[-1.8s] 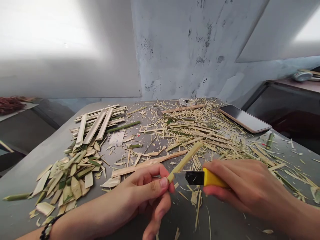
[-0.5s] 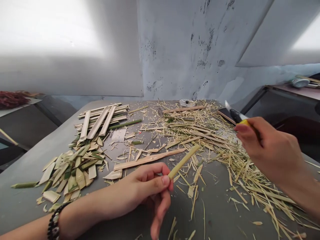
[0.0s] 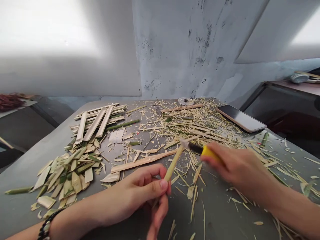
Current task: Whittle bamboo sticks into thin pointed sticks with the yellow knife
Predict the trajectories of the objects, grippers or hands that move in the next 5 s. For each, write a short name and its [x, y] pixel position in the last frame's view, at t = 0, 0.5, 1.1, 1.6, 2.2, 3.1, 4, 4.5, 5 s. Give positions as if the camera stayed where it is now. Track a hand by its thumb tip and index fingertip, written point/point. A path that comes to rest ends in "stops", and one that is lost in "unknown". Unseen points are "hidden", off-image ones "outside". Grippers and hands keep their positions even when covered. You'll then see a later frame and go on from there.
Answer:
yellow utility knife: [208, 153] [206, 177] [246, 120] [203, 174] [202, 178] [219, 141] [225, 137] [202, 181] [226, 135]
short flat bamboo stick: [171, 168] [177, 165] [177, 173] [173, 164] [173, 166] [180, 181] [174, 170] [174, 171] [181, 185]
left hand: [173, 181]/[168, 197] [171, 179]/[166, 193] [177, 188]/[166, 201] [174, 178]/[165, 191] [176, 178]/[169, 190] [181, 175]/[174, 182] [177, 179]/[166, 196] [176, 180]/[167, 197] [178, 190]/[165, 207]
right hand: [206, 156]/[211, 157] [200, 187]/[199, 175] [239, 125]/[245, 135] [195, 183]/[200, 177] [194, 188]/[198, 183] [213, 144]/[221, 149] [216, 143]/[225, 151] [197, 188]/[202, 185] [221, 142]/[230, 147]

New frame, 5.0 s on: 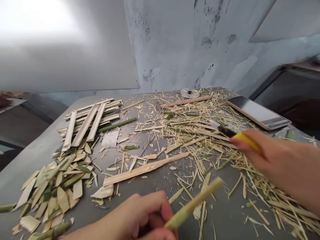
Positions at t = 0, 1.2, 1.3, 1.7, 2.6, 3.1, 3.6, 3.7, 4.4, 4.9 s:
yellow utility knife: [242, 139] [217, 197] [217, 206] [216, 176] [209, 195] [256, 156] [284, 124] [288, 127] [271, 124] [230, 183]
short flat bamboo stick: [186, 211] [179, 185] [189, 210] [177, 181] [181, 191] [182, 194] [187, 213] [184, 198] [195, 230] [168, 171]
left hand: [183, 228]/[165, 239] [164, 198]/[164, 216] [170, 215]/[166, 234] [167, 196]/[165, 220] [172, 203]/[164, 232] [177, 211]/[168, 235] [177, 225]/outside [174, 212]/[166, 239] outside [165, 185]/[169, 195]
right hand: [237, 150]/[246, 153] [209, 204]/[197, 184] [209, 207]/[198, 188] [214, 177]/[211, 169] [204, 200]/[199, 188] [239, 166]/[241, 152] [261, 131]/[266, 136] [272, 130]/[271, 129] [251, 131]/[261, 136] [220, 192]/[215, 172]

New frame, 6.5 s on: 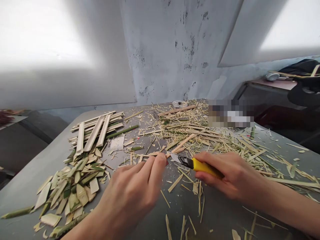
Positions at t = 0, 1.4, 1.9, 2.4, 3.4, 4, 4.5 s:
yellow utility knife: [202, 167] [214, 128] [209, 155] [196, 164] [194, 92] [196, 137] [196, 125]
short flat bamboo stick: [170, 154] [173, 157] [156, 171] [172, 190] hidden [160, 154] [233, 235]
left hand: [156, 166]/[164, 160] [153, 176]/[167, 165] [146, 182]/[156, 183] [193, 232]/[186, 211] unknown
right hand: [197, 176]/[193, 166] [210, 131]/[215, 133] [208, 165]/[210, 156] [194, 177]/[193, 161] [179, 103]/[183, 100] [193, 130]/[174, 126] [194, 127]/[188, 120]

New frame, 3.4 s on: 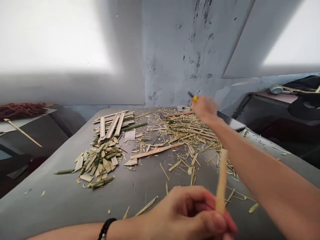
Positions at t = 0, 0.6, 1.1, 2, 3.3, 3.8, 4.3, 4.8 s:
yellow utility knife: [195, 99] [193, 132] [195, 124] [220, 107] [198, 122] [182, 146] [209, 113] [204, 138]
short flat bamboo stick: [221, 193] [166, 137] [206, 179] [202, 170] [177, 148] [169, 141] [184, 151] [162, 138]
left hand: [209, 178]/[208, 192] [172, 144]/[174, 150] [208, 188]/[208, 203] [209, 181]/[204, 195] [189, 160]/[186, 167] [177, 152]/[176, 156] [193, 167]/[190, 177] [168, 145]/[169, 147]
right hand: [182, 107]/[186, 104] [191, 126]/[177, 122] [193, 126]/[188, 121] [217, 111]/[213, 109] [201, 122]/[198, 120] [187, 144]/[183, 144] [201, 115]/[206, 116] [199, 140]/[194, 129]

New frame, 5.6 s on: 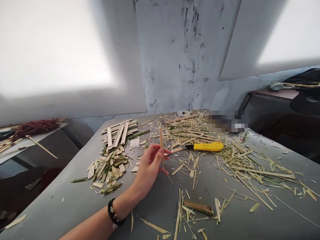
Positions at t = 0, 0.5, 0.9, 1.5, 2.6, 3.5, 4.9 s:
yellow utility knife: [204, 147] [204, 147] [204, 147] [204, 147] [204, 147] [204, 144] [194, 161]
short flat bamboo stick: [162, 144] [152, 138] [155, 144] [161, 151] [185, 156] [177, 151] [167, 149]
left hand: [166, 148]/[166, 153] [154, 140]/[156, 142] [161, 144]/[161, 147] [168, 148]/[169, 150] [182, 163]/[188, 165] [179, 156]/[181, 162] [165, 155]/[168, 154]

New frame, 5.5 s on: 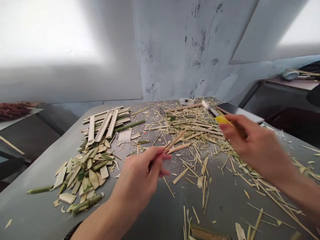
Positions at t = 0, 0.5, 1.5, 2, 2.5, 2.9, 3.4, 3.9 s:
yellow utility knife: [223, 121] [202, 158] [199, 158] [223, 130] [206, 144] [210, 155] stops
short flat bamboo stick: [169, 146] [169, 150] [171, 153] [172, 151] [150, 139] [145, 133] [140, 131] [130, 126]
left hand: [162, 158]/[168, 158] [164, 158]/[170, 158] [162, 159]/[167, 155] [159, 160]/[168, 158] [160, 143]/[160, 151] [153, 136]/[153, 146] [147, 138]/[150, 146] [133, 132]/[140, 139]
right hand: [222, 124]/[223, 123] [196, 166]/[195, 157] [196, 164]/[191, 153] [216, 135]/[219, 138] [203, 147]/[201, 143] [216, 134]/[208, 136] [213, 141]/[206, 144] [214, 142]/[207, 145]

